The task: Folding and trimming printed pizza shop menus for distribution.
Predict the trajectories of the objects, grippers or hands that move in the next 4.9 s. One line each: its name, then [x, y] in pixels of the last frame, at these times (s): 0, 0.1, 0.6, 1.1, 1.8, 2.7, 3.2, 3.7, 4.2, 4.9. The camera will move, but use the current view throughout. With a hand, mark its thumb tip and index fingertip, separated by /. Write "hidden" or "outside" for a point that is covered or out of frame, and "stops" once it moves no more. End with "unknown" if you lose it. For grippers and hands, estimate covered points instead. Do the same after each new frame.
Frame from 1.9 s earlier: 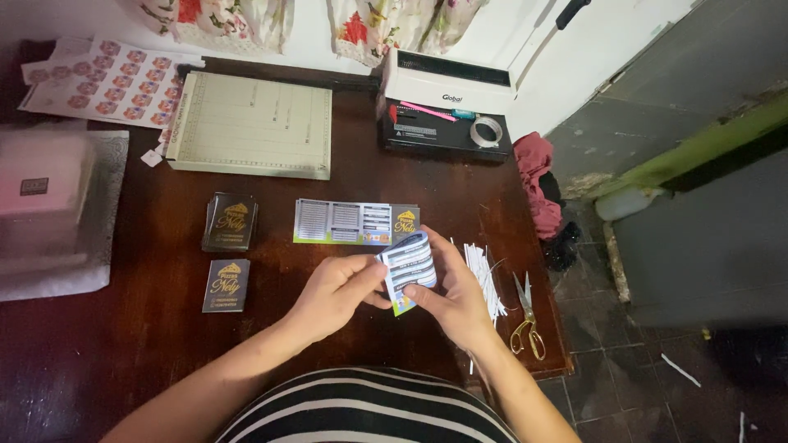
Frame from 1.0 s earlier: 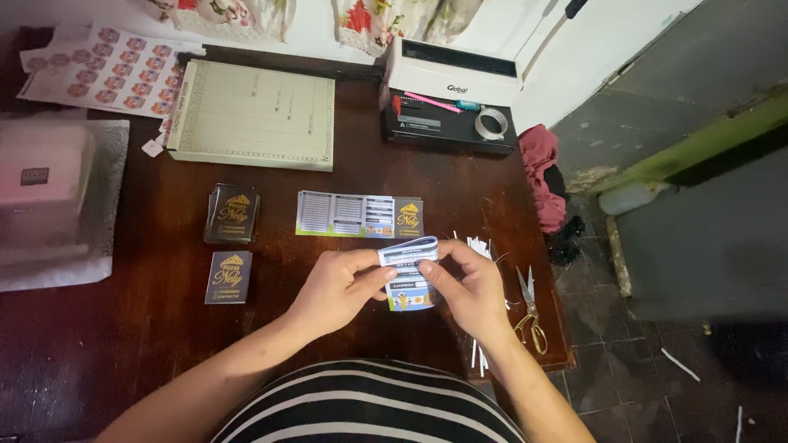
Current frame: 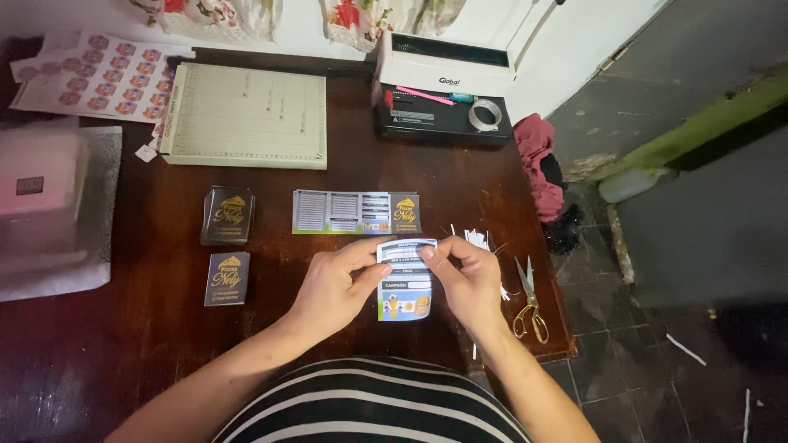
printed pizza menu: [405, 279] [403, 278] [395, 271] [392, 257] [398, 290] [395, 292] [240, 239] [229, 266] stops
left hand: [388, 270]/[393, 245] [386, 268]/[389, 233] [376, 266]/[377, 225] [365, 259]/[352, 226] [382, 285]/[375, 280] [382, 286]/[375, 289] [212, 252]/[210, 243] [215, 269]/[199, 245] [188, 268]/[174, 256] [197, 297]/[190, 290]
right hand: [424, 251]/[423, 261] [425, 248]/[423, 258] [411, 268]/[406, 278] [416, 269]/[407, 268] [412, 292]/[410, 285] [402, 290]/[412, 284] [423, 243]/[426, 237] [420, 239]/[417, 233] [391, 291]/[392, 289] [417, 234]/[414, 229]

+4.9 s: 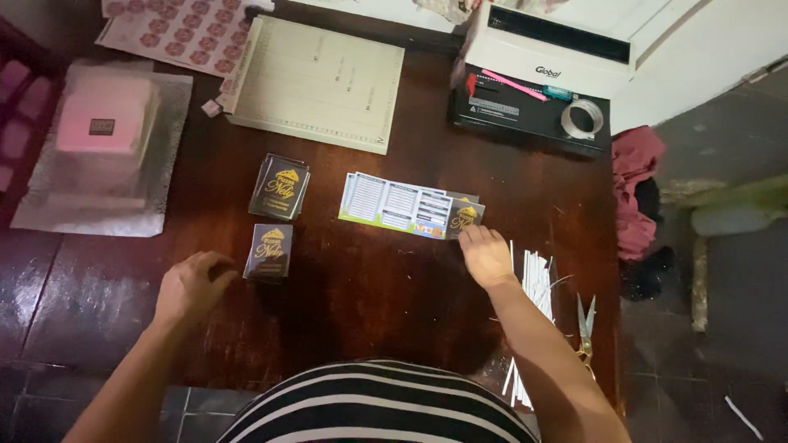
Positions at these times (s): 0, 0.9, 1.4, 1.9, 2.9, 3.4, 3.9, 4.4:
printed pizza menu: [410, 209] [411, 212] [412, 211] [418, 221] [446, 258] [467, 262] [459, 317] [455, 322]
left hand: [233, 274]/[228, 264] [317, 274]/[314, 259] [305, 274]/[303, 261] [406, 257]/[410, 228] [353, 239]/[357, 219] [419, 285]/[432, 273] [427, 299]/[436, 282] [420, 300]/[430, 284]
right hand: [468, 245]/[466, 239] [460, 250]/[460, 236] [474, 246]/[471, 232] [459, 261]/[459, 257] [533, 309]/[537, 312] [437, 311]/[452, 308] [489, 331]/[494, 297] [481, 312]/[491, 307]

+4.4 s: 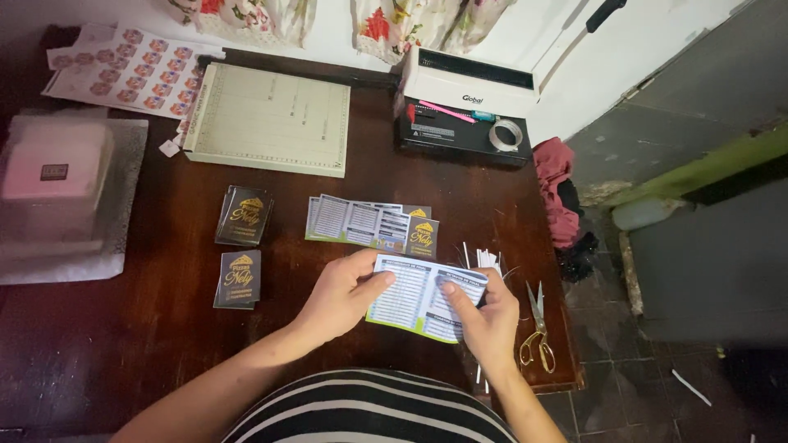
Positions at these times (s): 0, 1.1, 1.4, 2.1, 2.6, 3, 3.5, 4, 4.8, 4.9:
printed pizza menu: [425, 298] [422, 307] [422, 307] [425, 309] [419, 312] [413, 308] [405, 294] [410, 297] [408, 307] [396, 309]
left hand: [392, 278]/[400, 266] [388, 281]/[393, 279] [388, 282]/[393, 283] [389, 283]/[392, 287] [387, 283]/[388, 289] [381, 281]/[381, 284] [368, 276]/[372, 272] [365, 265]/[365, 250] [365, 273]/[361, 266] [392, 290]/[389, 279]
right hand: [446, 286]/[454, 282] [458, 305]/[455, 294] [458, 304]/[455, 295] [462, 301]/[459, 296] [478, 297]/[467, 311] [476, 295]/[457, 301] [450, 295]/[440, 306] [451, 286]/[454, 283] [432, 303]/[431, 301] [419, 301]/[420, 299]

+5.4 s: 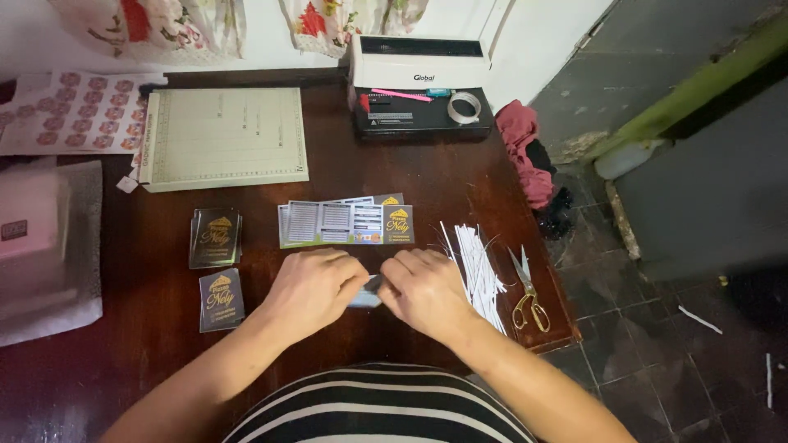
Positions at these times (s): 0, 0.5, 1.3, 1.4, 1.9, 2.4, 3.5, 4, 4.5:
printed pizza menu: [368, 293] [364, 293] [374, 258] [369, 261] [380, 280] [380, 287] [385, 299] [380, 295] [373, 285]
left hand: [363, 278]/[357, 277] [359, 270]/[358, 263] [365, 274]/[371, 271] [363, 274]/[371, 269] [359, 281]/[365, 283] [361, 281]/[362, 272] [365, 289]/[366, 288] [359, 282]/[357, 281] [350, 276]/[350, 277]
right hand: [383, 284]/[392, 277] [382, 282]/[390, 263] [395, 293]/[391, 257] [379, 308]/[380, 267] [382, 294]/[394, 238] [390, 290]/[390, 267] [404, 280]/[401, 290] [407, 273]/[398, 283] [393, 280]/[387, 290]

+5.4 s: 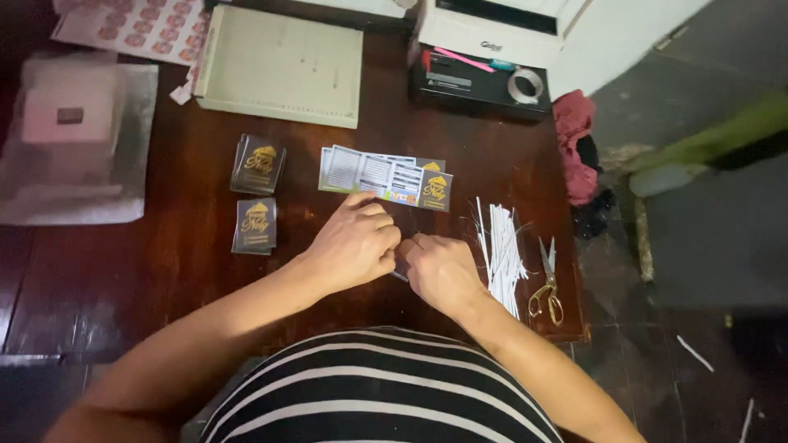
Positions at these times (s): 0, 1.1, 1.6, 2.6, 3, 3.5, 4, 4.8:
printed pizza menu: [400, 265] [407, 243] [370, 225] [255, 224] [256, 224] [244, 227] stops
printed pizza menu: [388, 178] [388, 178] [388, 178] [388, 178] [389, 180] [383, 178] [380, 144] [403, 86]
left hand: [388, 256]/[378, 254] [398, 242]/[393, 241] [358, 225]/[357, 228] [245, 219]/[228, 192] [248, 223]/[234, 215] [258, 249]/[248, 240] [400, 218]/[373, 165] [417, 188]/[418, 144]
right hand: [415, 267]/[410, 261] [423, 246]/[424, 242] [459, 233]/[457, 228] [413, 222]/[418, 218] [432, 196]/[449, 161] [434, 185]/[447, 177] [437, 212]/[438, 215] [541, 289]/[558, 287]

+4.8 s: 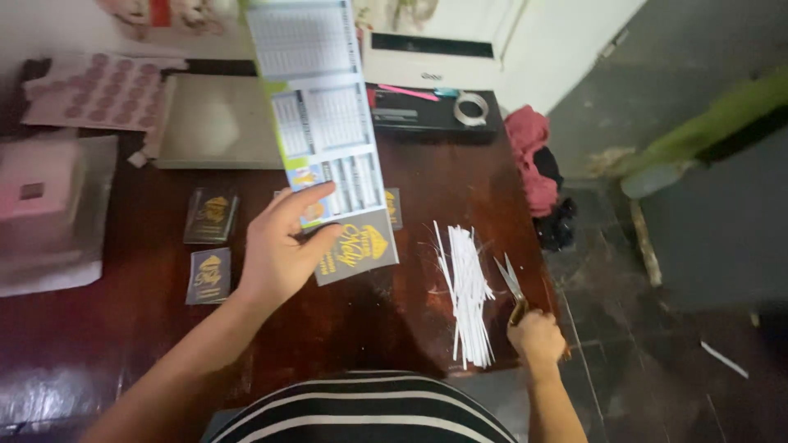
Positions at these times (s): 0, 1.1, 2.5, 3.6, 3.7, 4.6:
printed pizza menu: [326, 135] [344, 143] [351, 155] [336, 152] [336, 153] [377, 197]
gold-handled scissors: [520, 302] [438, 325] [435, 320] [432, 313] [432, 316] [441, 336]
left hand: [337, 229]/[332, 188] [360, 257]/[352, 206] [362, 264]/[356, 213] [354, 259]/[348, 207] [356, 261]/[348, 209] [382, 293]/[381, 244]
right hand: [518, 317]/[537, 314] [446, 387]/[438, 363] [441, 380]/[437, 360] [428, 373]/[444, 367] [427, 377]/[443, 368] [428, 364]/[436, 354]

